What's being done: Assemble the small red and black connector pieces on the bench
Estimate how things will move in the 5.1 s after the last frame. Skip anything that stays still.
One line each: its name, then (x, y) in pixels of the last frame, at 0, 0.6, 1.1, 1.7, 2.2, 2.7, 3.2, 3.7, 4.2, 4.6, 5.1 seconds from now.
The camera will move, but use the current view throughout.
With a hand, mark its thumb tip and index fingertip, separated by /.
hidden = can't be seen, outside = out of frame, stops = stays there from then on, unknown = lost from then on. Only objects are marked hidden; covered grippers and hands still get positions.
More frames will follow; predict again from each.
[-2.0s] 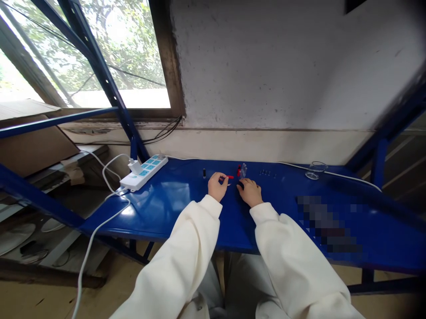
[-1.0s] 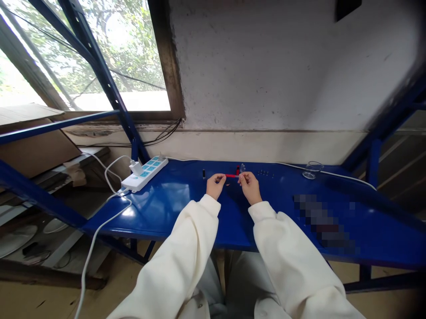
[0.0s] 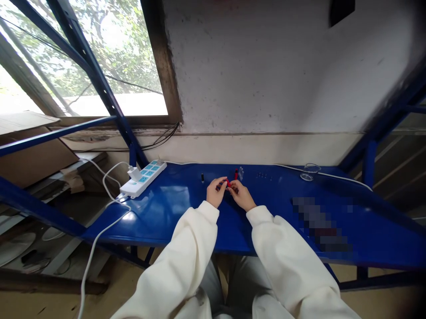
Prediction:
small red connector piece: (229, 184) (216, 178) (207, 179) stops
small red connector piece: (236, 176) (236, 176) (236, 176) (236, 176) (236, 176) (228, 181) (225, 183) (224, 182) (225, 180) (227, 177) (230, 179)
left hand: (226, 183)/(227, 178) (198, 181)/(199, 181) (198, 181)/(199, 183) (230, 184)/(233, 176) (234, 179)/(237, 175) (226, 181)/(223, 181) (223, 183)/(220, 184) (222, 182)/(219, 183) (222, 181)/(219, 182) (226, 182)/(222, 177) (229, 184)/(226, 175)
right hand: (230, 188)/(229, 186) (214, 183)/(215, 182) (206, 183)/(208, 183) (241, 179)/(240, 178) (241, 186)/(241, 181) (238, 185)/(238, 179) (238, 184)/(238, 178) (238, 183)/(236, 179) (240, 179)/(238, 180) (240, 178)/(240, 179) (235, 183)/(233, 180)

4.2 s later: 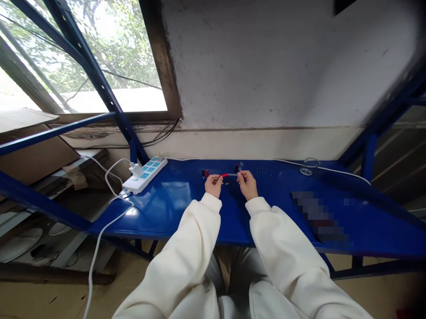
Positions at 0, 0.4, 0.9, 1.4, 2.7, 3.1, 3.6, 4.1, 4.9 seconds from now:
small red connector piece: (225, 175) (227, 173) (230, 174) (230, 180) (212, 173) stops
small black connector piece: (236, 168) (236, 168) (236, 168) (236, 168) (236, 168) (236, 168) (236, 168) (236, 168) (226, 177)
left hand: (223, 176)/(219, 177) (226, 177)/(223, 172) (229, 179)/(226, 170) (226, 177)/(225, 174) (203, 174)/(204, 176) (202, 175)/(204, 176) (235, 177)/(236, 165) (236, 171)/(237, 169) (228, 178)/(226, 176)
right hand: (240, 174)/(239, 175) (240, 173)/(240, 175) (235, 178)/(233, 175) (231, 181)/(229, 180) (213, 178)/(213, 179) (214, 178)/(215, 176) (244, 175)/(243, 174) (240, 177)/(239, 173) (238, 177)/(237, 172)

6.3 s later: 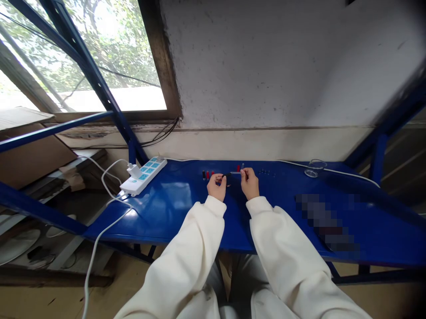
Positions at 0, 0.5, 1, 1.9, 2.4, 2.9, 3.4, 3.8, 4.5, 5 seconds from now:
small black connector piece: (224, 176) (223, 175) (232, 173) (233, 172) (234, 172) (231, 173) (224, 177) (218, 174) stops
left hand: (225, 177)/(223, 176) (225, 176)/(222, 171) (233, 180)/(228, 168) (238, 185)/(227, 166) (237, 186)/(230, 167) (230, 179)/(230, 168) (209, 175)/(210, 171) (206, 176)/(207, 173) (228, 180)/(231, 182) (235, 186)/(237, 187)
right hand: (243, 171)/(242, 173) (243, 170)/(243, 173) (241, 171)/(240, 172) (241, 172)/(239, 171) (240, 172)/(238, 171) (232, 177)/(230, 174) (222, 180)/(224, 180) (218, 178)/(220, 179) (241, 173)/(245, 173) (236, 170)/(238, 170)

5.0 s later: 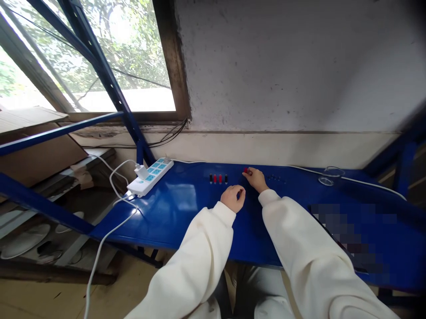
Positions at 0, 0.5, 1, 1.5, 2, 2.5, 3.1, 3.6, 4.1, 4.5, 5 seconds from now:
small red connector piece: (246, 170) (244, 183) (234, 183) (234, 179) (241, 180) (240, 178) (232, 179) stops
left hand: (244, 191)/(246, 192) (239, 189)/(243, 177) (234, 185)/(235, 182) (230, 179)/(228, 179) (237, 183)/(238, 176) (229, 180)/(230, 174) (220, 180)/(221, 178) (230, 183)/(233, 185) (231, 184)/(232, 193) (232, 184)/(232, 193) (236, 188)/(234, 180)
right hand: (244, 173)/(246, 174) (243, 183)/(242, 184) (237, 185)/(238, 187) (239, 184)/(238, 184) (241, 182)/(239, 180) (237, 181)/(238, 182) (231, 183)/(232, 184) (237, 184)/(238, 181) (243, 187)/(240, 187) (243, 187)/(240, 187) (245, 184)/(241, 183)

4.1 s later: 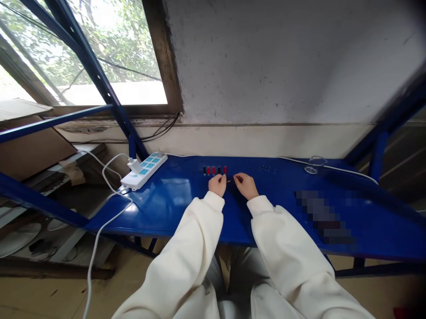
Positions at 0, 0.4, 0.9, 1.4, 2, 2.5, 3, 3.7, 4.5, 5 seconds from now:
small red connector piece: (225, 170) (225, 170) (225, 170) (228, 172) (231, 174) (230, 174) (231, 175) (240, 167) (241, 164) (241, 163)
clear plastic sleeve: hidden hidden hidden hidden hidden hidden (231, 170) hidden hidden (245, 163)
left hand: (224, 175)/(225, 184) (225, 175)/(225, 184) (229, 179)/(227, 172) (229, 174)/(227, 165) (229, 173)/(228, 172) (226, 172)/(225, 170) (230, 174)/(229, 173) (228, 178)/(230, 176) (231, 180)/(235, 179) (226, 178)/(221, 165)
right hand: (236, 177)/(233, 178) (236, 178)/(232, 178) (237, 175)/(234, 174) (237, 174)/(233, 173) (239, 173)/(236, 173) (235, 176)/(234, 176) (232, 176)/(231, 176) (238, 169)/(239, 170) (243, 167)/(242, 167) (244, 169)/(244, 168)

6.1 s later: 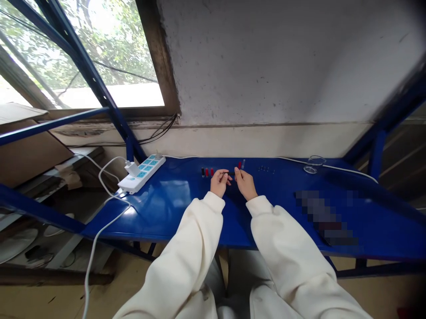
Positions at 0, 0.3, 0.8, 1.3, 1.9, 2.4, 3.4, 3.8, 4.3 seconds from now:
small black connector piece: (230, 174) (230, 174) (229, 174) (226, 176) (221, 175) (228, 176) (236, 174) (240, 170) (239, 168)
left hand: (229, 173)/(228, 172) (229, 172)/(228, 173) (225, 171)/(225, 181) (222, 170)/(221, 182) (218, 169)/(219, 174) (225, 171)/(225, 174) (228, 176)/(228, 177) (231, 180)/(233, 182) (232, 179)/(234, 180)
right hand: (236, 169)/(236, 181) (236, 170)/(236, 181) (235, 171)/(236, 181) (233, 172)/(233, 181) (236, 172)/(234, 172) (232, 175)/(232, 175) (235, 178)/(237, 179) (241, 173)/(242, 174) (239, 171)/(241, 172)

